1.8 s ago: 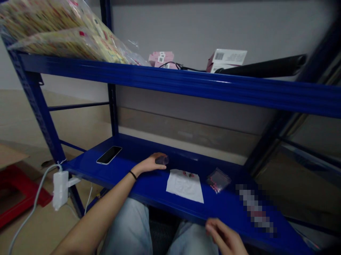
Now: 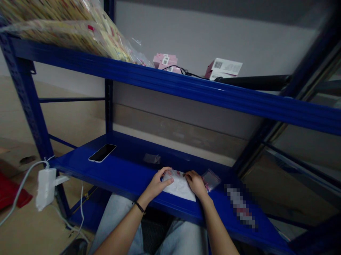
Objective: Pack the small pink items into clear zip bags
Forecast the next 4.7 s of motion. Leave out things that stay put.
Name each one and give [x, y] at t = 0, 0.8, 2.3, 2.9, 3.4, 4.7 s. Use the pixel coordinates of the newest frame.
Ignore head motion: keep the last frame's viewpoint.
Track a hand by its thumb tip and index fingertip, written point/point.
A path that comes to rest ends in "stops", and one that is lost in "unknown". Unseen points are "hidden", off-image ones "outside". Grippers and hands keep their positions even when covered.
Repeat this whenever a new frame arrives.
clear zip bag: [168, 175] [164, 175] [166, 177] [166, 179] [167, 178] [158, 227]
left hand: [172, 180]/[172, 170] [163, 168]/[169, 169] [168, 172]/[171, 172] [171, 176]/[173, 174] [170, 176]/[172, 174] [160, 212]/[161, 221]
right hand: [188, 176]/[184, 177] [192, 167]/[188, 165] [187, 175]/[184, 176] [186, 166]/[182, 165] [185, 175]/[184, 178] [170, 215]/[170, 220]

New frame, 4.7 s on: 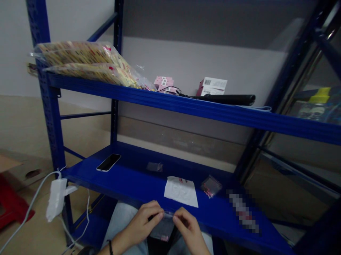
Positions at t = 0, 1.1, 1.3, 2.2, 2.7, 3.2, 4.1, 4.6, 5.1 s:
clear zip bag: [163, 227] [181, 228] [209, 187] [211, 184] hidden hidden hidden hidden hidden
clear zip bag: hidden hidden hidden [159, 165] [164, 200] [164, 195] [173, 182] stops
left hand: [165, 214]/[166, 223] [166, 208]/[163, 218] [154, 179]/[156, 181] [162, 172]/[162, 163] [169, 218]/[175, 197] [168, 208]/[171, 191] [177, 187]/[172, 178] stops
right hand: [174, 217]/[174, 224] [186, 211]/[189, 219] [212, 180]/[211, 186] [200, 204]/[200, 210] [171, 212]/[161, 206] [181, 193]/[176, 192] [182, 178]/[181, 181] [184, 174]/[181, 174] [181, 179]/[179, 181]

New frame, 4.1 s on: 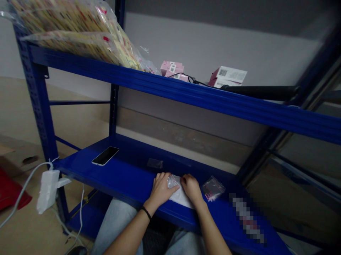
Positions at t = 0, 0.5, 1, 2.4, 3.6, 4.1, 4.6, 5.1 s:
clear zip bag: [173, 182] [174, 183] [173, 184] [172, 184] [164, 224] [165, 229] [163, 244] [166, 240]
left hand: [178, 188]/[173, 178] [179, 189]/[175, 178] [179, 189]/[174, 178] [178, 188]/[175, 179] [165, 209]/[165, 220] [164, 213]/[163, 222] [169, 226]/[164, 238] [169, 229]/[153, 237]
right hand: [183, 178]/[182, 180] [186, 174]/[182, 174] [182, 179]/[180, 181] [183, 174]/[181, 178] [176, 214]/[175, 219] [174, 217]/[175, 225] [168, 225]/[169, 233] [173, 228]/[172, 237]

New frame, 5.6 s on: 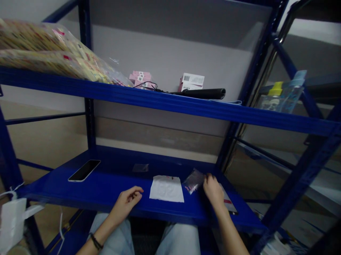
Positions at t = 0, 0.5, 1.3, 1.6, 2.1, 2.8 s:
clear zip bag: [141, 168] [145, 167] [156, 180] stops
left hand: [142, 192]/[143, 192] [147, 174]/[147, 163] [162, 184]/[159, 172] [163, 189]/[160, 175] [164, 189]/[160, 177] [162, 186]/[158, 177]
right hand: [204, 177]/[202, 176] [186, 209]/[181, 199] [176, 176]/[173, 178] [175, 176]/[173, 178] [170, 169]/[169, 175] [165, 173]/[163, 175]

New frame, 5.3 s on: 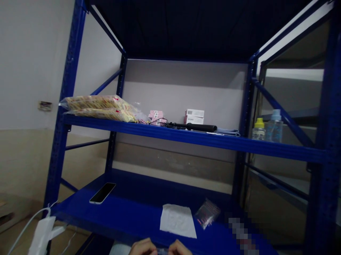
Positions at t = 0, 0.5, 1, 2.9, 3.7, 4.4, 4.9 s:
stack of filled zip bags: [207, 213] [207, 213] [207, 213] [207, 205] [209, 200] [210, 208] [210, 208]

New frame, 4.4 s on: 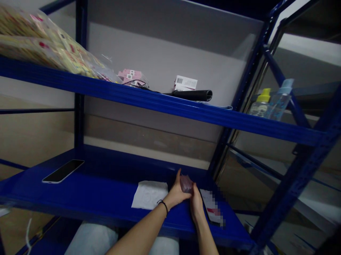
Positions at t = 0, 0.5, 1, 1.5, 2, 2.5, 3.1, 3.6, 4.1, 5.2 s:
stack of filled zip bags: [186, 184] [186, 184] [189, 186] [177, 185] [185, 194] [182, 194] [179, 193] stops
clear zip bag with pink items: hidden hidden hidden hidden hidden hidden hidden [181, 191] [181, 187] [129, 212]
left hand: [192, 196]/[181, 169] [190, 193]/[187, 174] [192, 199]/[185, 176] [177, 195]/[178, 181] [181, 202]/[186, 187] [180, 192]/[181, 171] [142, 211]/[147, 200] [142, 211]/[149, 195] [118, 211]/[123, 202] [127, 223]/[127, 224]
right hand: [194, 182]/[187, 179] [193, 180]/[183, 181] [196, 183]/[185, 181] [194, 185]/[184, 184] [200, 189]/[196, 187] [195, 189]/[192, 188] [186, 190]/[187, 190] [190, 190]/[190, 192] [191, 184]/[190, 186] [126, 226]/[124, 229]

